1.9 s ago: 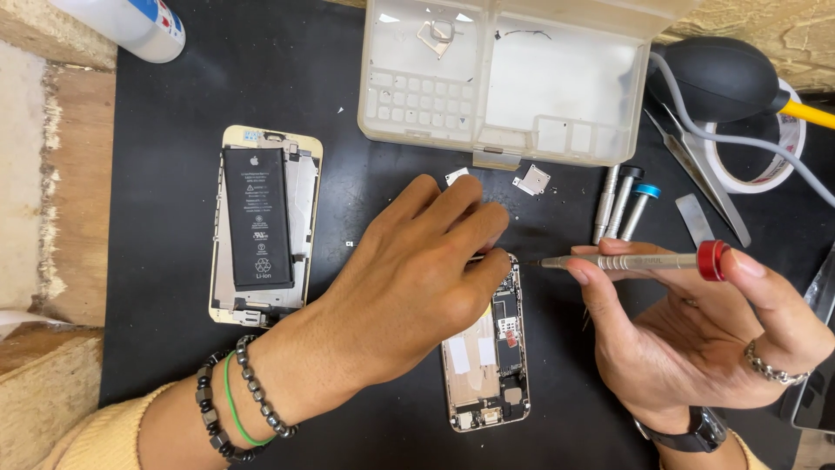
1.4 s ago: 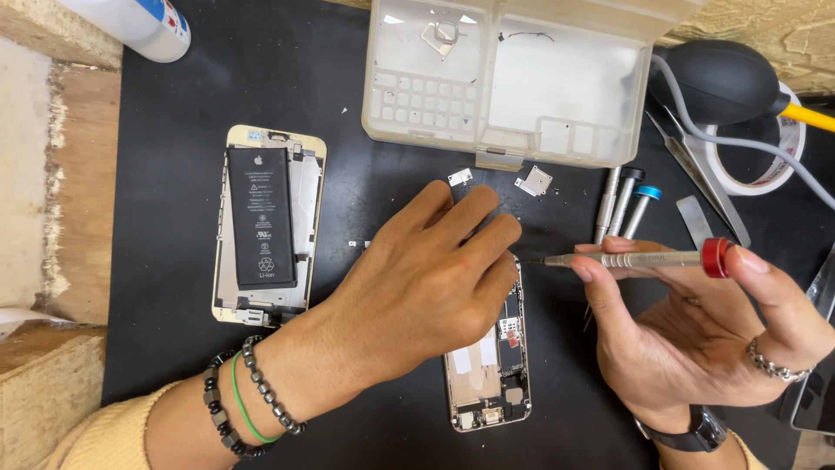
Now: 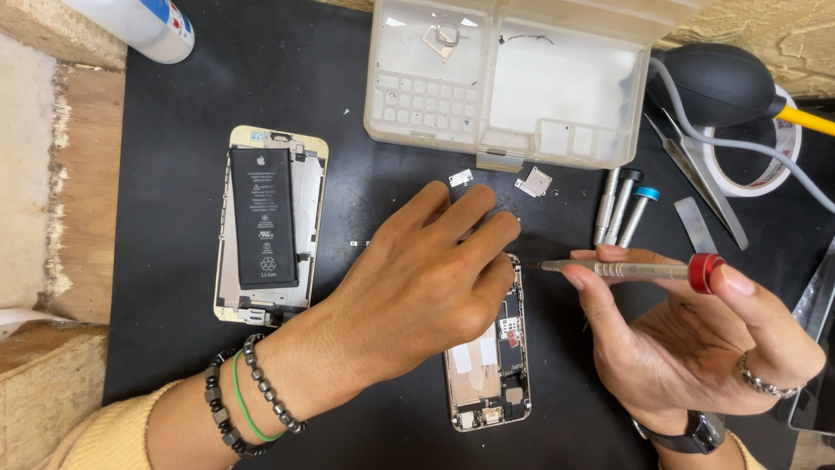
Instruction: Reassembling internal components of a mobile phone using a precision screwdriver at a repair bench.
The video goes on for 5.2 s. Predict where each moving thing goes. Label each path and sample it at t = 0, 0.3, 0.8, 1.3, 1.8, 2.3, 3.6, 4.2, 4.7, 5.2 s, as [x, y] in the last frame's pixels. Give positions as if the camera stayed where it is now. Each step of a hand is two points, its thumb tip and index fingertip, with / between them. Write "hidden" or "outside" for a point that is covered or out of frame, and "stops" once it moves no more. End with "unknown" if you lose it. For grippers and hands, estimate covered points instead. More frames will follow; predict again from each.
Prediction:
red-capped silver precision screwdriver: [629, 270] [630, 268] [635, 272] [663, 245] [642, 251] [667, 245] [668, 262] [667, 262] [662, 258] [634, 260]
left hand: [478, 226]/[462, 285] [477, 226]/[465, 285] [474, 227]/[462, 286] [469, 228]/[455, 284] [474, 232]/[459, 284] [539, 295]/[533, 272] [526, 268]/[500, 286] [527, 273]/[495, 287] [504, 256]/[479, 283] [472, 242]/[456, 277]
right hand: [568, 255]/[719, 273] [572, 252]/[726, 276] [567, 257]/[742, 285] [610, 233]/[779, 220] [595, 236]/[731, 254] [649, 234]/[788, 212] [627, 251]/[812, 248] [626, 251]/[810, 253] [617, 242]/[795, 248] [581, 247]/[707, 248]

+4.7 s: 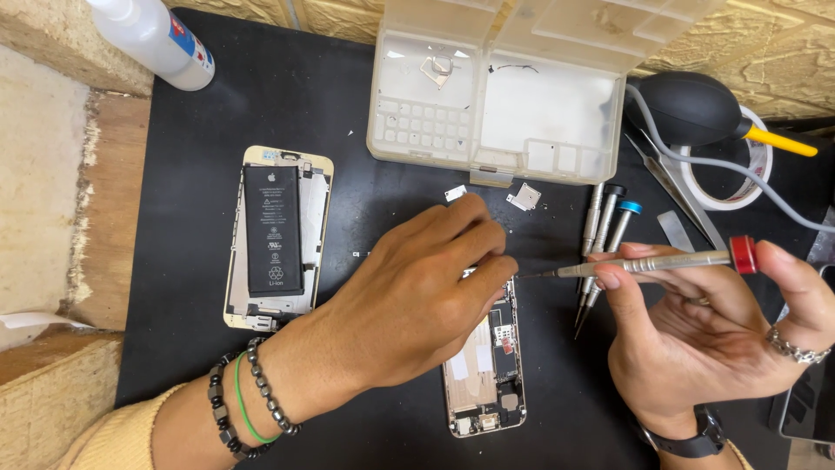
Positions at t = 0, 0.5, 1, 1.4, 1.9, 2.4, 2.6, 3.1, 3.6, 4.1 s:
red-capped silver precision screwdriver: [645, 265] [619, 268] [617, 268] [615, 275] [648, 247] [643, 250] [651, 254] [642, 266] stops
left hand: [498, 263]/[476, 288] [469, 251]/[455, 284] [461, 255]/[452, 288] [465, 252]/[453, 288] [511, 299]/[512, 268] [528, 288]/[516, 285] [525, 285]/[505, 291] [515, 284]/[491, 294] stops
right hand: [604, 251]/[761, 254] [571, 257]/[683, 255] [566, 257]/[668, 259] [561, 259]/[654, 266] [626, 238]/[754, 214] [623, 241]/[746, 215] [625, 244]/[762, 225] [613, 252]/[760, 242] stops

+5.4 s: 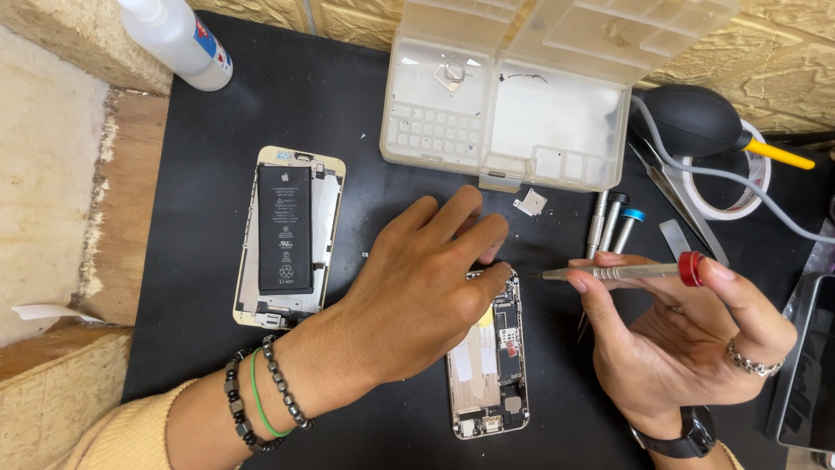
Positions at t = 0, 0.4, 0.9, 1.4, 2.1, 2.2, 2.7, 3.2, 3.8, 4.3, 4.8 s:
red-capped silver precision screwdriver: [621, 273] [617, 274] [618, 275] [612, 284] [610, 282] [610, 281] [607, 285] [596, 281] [594, 285] stops
left hand: [475, 259]/[467, 286] [472, 256]/[466, 286] [474, 257]/[469, 284] [470, 257]/[465, 287] [471, 257]/[463, 290] [477, 256]/[466, 286] [554, 261]/[507, 284] [538, 266]/[519, 274] [552, 290]/[536, 270] [555, 293]/[536, 266] [462, 261]/[469, 281]
right hand: [575, 261]/[684, 263] [571, 263]/[662, 267] [568, 265]/[659, 274] [562, 274]/[688, 286] [557, 275]/[693, 285] [555, 276]/[692, 286] [547, 287]/[682, 295] [566, 283]/[676, 303] [560, 287]/[662, 300] [555, 292]/[642, 287] [553, 287]/[656, 300]

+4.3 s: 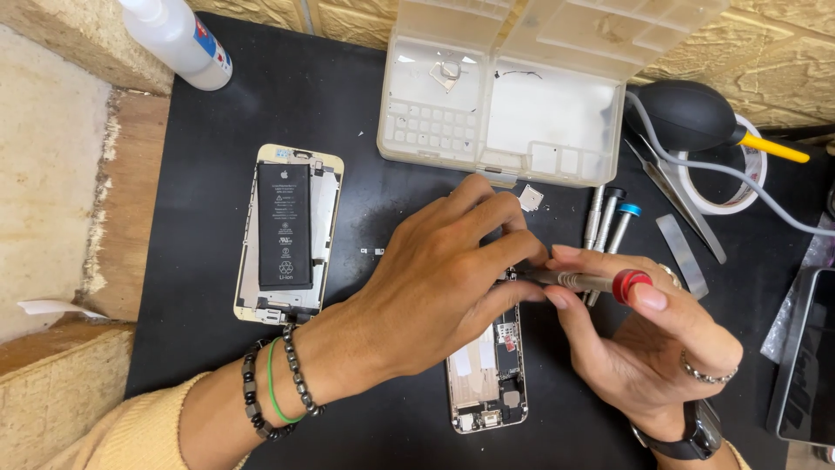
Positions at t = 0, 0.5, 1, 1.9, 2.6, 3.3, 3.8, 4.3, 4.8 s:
red-capped silver precision screwdriver: [586, 282] [587, 284] [591, 280] [594, 284] [592, 281] [643, 253] stops
left hand: [552, 287]/[532, 261] [460, 257]/[468, 277] [459, 253]/[471, 276] [497, 229]/[506, 222] [477, 256]/[459, 286] [468, 244]/[455, 288] [463, 240]/[463, 279] stops
right hand: [552, 287]/[637, 279] [550, 282]/[650, 292] [564, 278]/[658, 285] [571, 284]/[661, 287] [575, 280]/[662, 298] [621, 251]/[734, 249] [619, 255]/[718, 254] stops

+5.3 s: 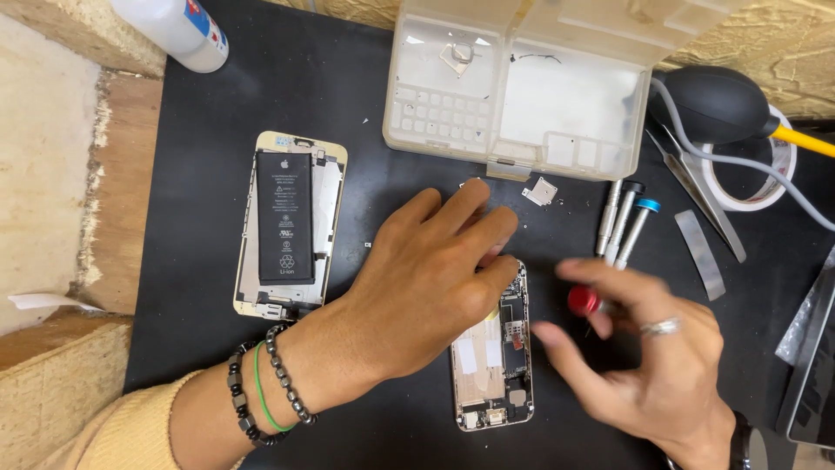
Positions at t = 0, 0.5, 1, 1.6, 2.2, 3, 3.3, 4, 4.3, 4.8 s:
red-capped silver precision screwdriver: [603, 307] [568, 312] [556, 323] [556, 324] [556, 322] [553, 322] [557, 320] [555, 318] [562, 316] [563, 312]
right hand: [539, 320]/[574, 268] [535, 288]/[532, 275] [534, 296]/[519, 278] [538, 301]/[522, 284] [549, 287]/[517, 278] [536, 296]/[514, 276] [548, 295]/[519, 281] [536, 292]/[520, 281] [542, 290]/[526, 284] [534, 279]/[523, 273]

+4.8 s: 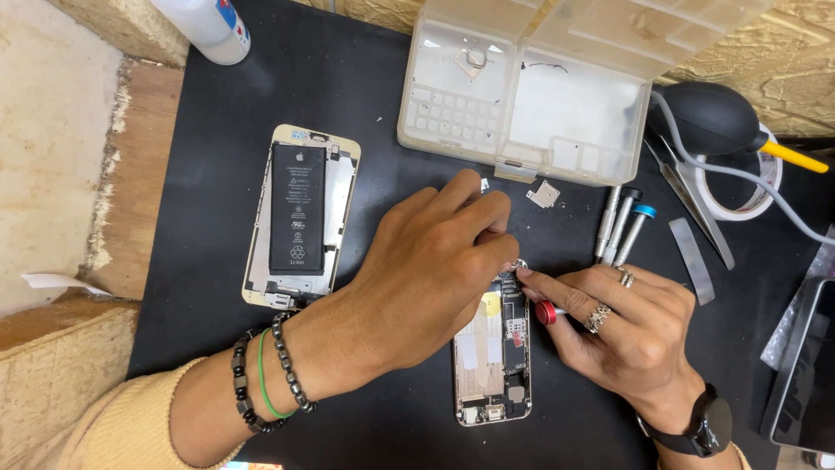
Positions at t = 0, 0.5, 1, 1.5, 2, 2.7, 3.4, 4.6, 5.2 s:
red-capped silver precision screwdriver: [564, 311] [591, 293] [573, 289] [556, 295] [556, 306] [572, 293] [564, 297] [568, 307] [569, 307]
left hand: [475, 241]/[477, 273] [495, 244]/[481, 269] [493, 237]/[491, 257] [504, 236]/[494, 253] [497, 235]/[495, 253] [481, 235]/[492, 255] [491, 233]/[493, 255] [503, 242]/[493, 259] [499, 243]/[491, 257]
right hand: [536, 279]/[526, 273] [555, 270]/[547, 269] [514, 278]/[517, 257] [531, 274]/[503, 267] [540, 274]/[506, 270] [511, 286]/[519, 254] [508, 279]/[519, 256] [522, 274]/[529, 269] [510, 284]/[527, 272]

